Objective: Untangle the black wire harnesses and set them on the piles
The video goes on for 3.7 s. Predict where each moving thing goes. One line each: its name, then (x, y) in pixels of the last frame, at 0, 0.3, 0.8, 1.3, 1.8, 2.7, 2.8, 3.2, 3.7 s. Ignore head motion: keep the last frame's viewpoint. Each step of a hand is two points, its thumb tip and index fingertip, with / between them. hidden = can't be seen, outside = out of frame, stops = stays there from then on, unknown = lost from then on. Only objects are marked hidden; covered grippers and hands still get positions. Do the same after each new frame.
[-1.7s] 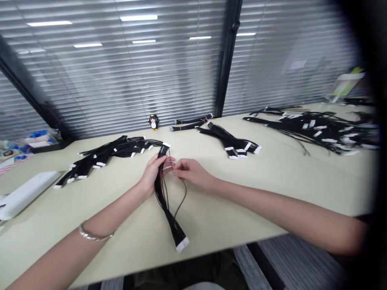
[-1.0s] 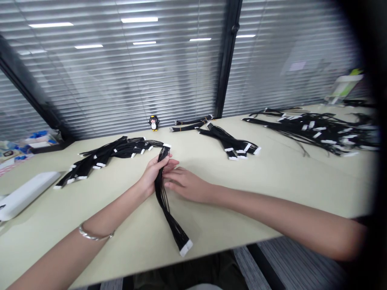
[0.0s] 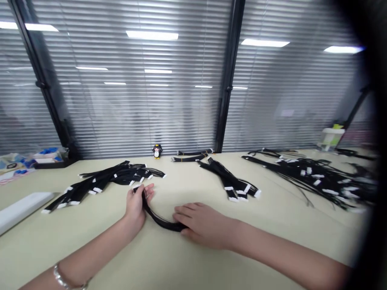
black wire harness with white connectors: (158, 221) (173, 216) (165, 224) (162, 227) (162, 231) (165, 234) (166, 235) (170, 232) (169, 218)
left hand: (146, 184)/(147, 183) (138, 197)/(140, 194) (123, 221)/(121, 220) (122, 219)/(120, 212) (122, 214)/(121, 208) (121, 221)/(122, 219) (121, 223)/(120, 221) (125, 225)/(129, 218) (132, 224)/(132, 222)
right hand: (184, 231)/(174, 217) (210, 215)/(202, 206) (215, 219)/(214, 220) (220, 237)/(213, 237) (220, 250)/(214, 249) (220, 254)/(208, 244) (220, 245)/(211, 249) (222, 239)/(215, 230) (224, 207)/(216, 208)

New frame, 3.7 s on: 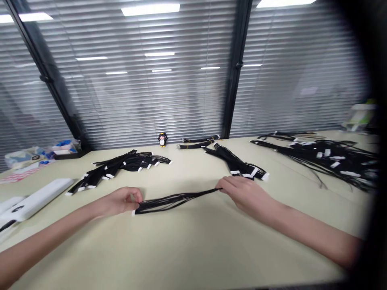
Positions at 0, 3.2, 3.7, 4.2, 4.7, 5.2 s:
black wire harness with white connectors: hidden (148, 156) (149, 141) (156, 156) (189, 197) (183, 208)
right hand: (229, 190)/(221, 190) (166, 162)/(167, 160) (167, 140)/(168, 140) (187, 141)/(183, 136) (185, 154)/(186, 150) (180, 178)/(177, 178)

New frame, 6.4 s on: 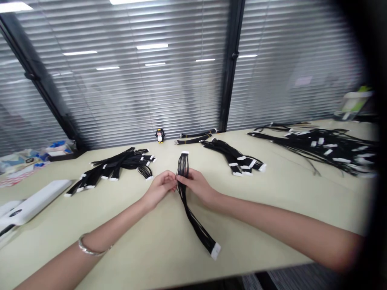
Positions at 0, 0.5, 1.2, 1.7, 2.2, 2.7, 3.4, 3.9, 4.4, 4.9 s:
black wire harness with white connectors: (186, 209) (188, 209) (192, 215) (194, 215) (200, 208) (196, 212) (185, 208) (190, 209) (171, 184) (165, 168)
left hand: (177, 181)/(178, 181) (175, 178)/(177, 180) (174, 175)/(176, 173) (174, 176)/(175, 178) (171, 174)/(172, 177) (170, 174)/(171, 172) (172, 174)/(175, 170) (174, 170)/(172, 167) (174, 160)/(164, 159) (168, 145)/(153, 129)
right hand: (179, 176)/(179, 178) (179, 176)/(179, 177) (178, 181)/(175, 181) (177, 182)/(176, 184) (177, 179)/(178, 181) (178, 180)/(174, 180) (181, 174)/(178, 174) (177, 180)/(174, 179) (177, 141)/(169, 137) (168, 115)/(156, 110)

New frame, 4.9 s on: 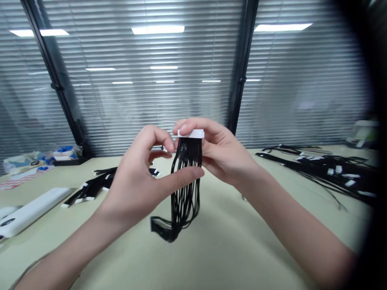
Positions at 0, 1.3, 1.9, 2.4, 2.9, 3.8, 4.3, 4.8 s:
black wire harness with white connectors: (184, 197) (181, 205) (188, 187) (183, 173) (227, 132) (238, 155) (232, 159) (227, 145)
left hand: (187, 169)/(172, 150) (186, 163)/(179, 161) (178, 149)/(171, 141) (176, 145)/(172, 142) (196, 180)/(203, 170) (210, 221)/(231, 204) (192, 200)/(202, 198) (185, 169)/(183, 180)
right hand: (192, 138)/(180, 132) (193, 147)/(178, 144) (186, 138)/(173, 134) (182, 145)/(182, 135) (249, 96)/(254, 90) (262, 101)/(259, 90) (278, 87)/(271, 104) (293, 81)/(266, 99)

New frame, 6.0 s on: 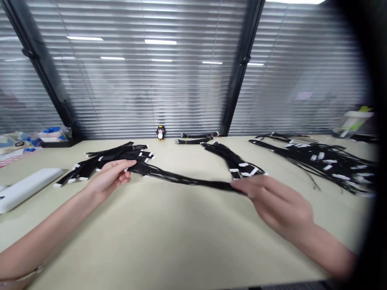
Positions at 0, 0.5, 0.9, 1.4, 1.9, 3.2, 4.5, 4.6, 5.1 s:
black wire harness with white connectors: (183, 180) (183, 194) (183, 179) (184, 178) (182, 179) (187, 184) (211, 172) (211, 173) (205, 189)
left hand: (136, 164)/(130, 169) (140, 168)/(135, 172) (139, 169)/(140, 170) (143, 174)/(143, 178) (140, 177)/(137, 184) (199, 155)/(197, 144) (181, 136)/(174, 127) (175, 129)/(169, 122) (179, 130)/(175, 124)

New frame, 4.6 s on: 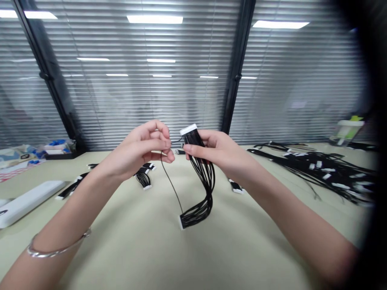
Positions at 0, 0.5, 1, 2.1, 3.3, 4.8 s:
black wire harness with white connectors: (206, 185) (202, 200) (193, 204) (191, 199) (191, 183) (188, 206)
left hand: (174, 145)/(168, 138) (177, 145)/(174, 140) (182, 150)/(178, 138) (174, 149)/(173, 142) (183, 156)/(180, 150) (173, 176)/(169, 169)
right hand: (186, 147)/(185, 151) (187, 148)/(181, 151) (184, 154)/(182, 158) (181, 157)/(179, 163) (185, 154)/(181, 153) (186, 177)/(185, 178)

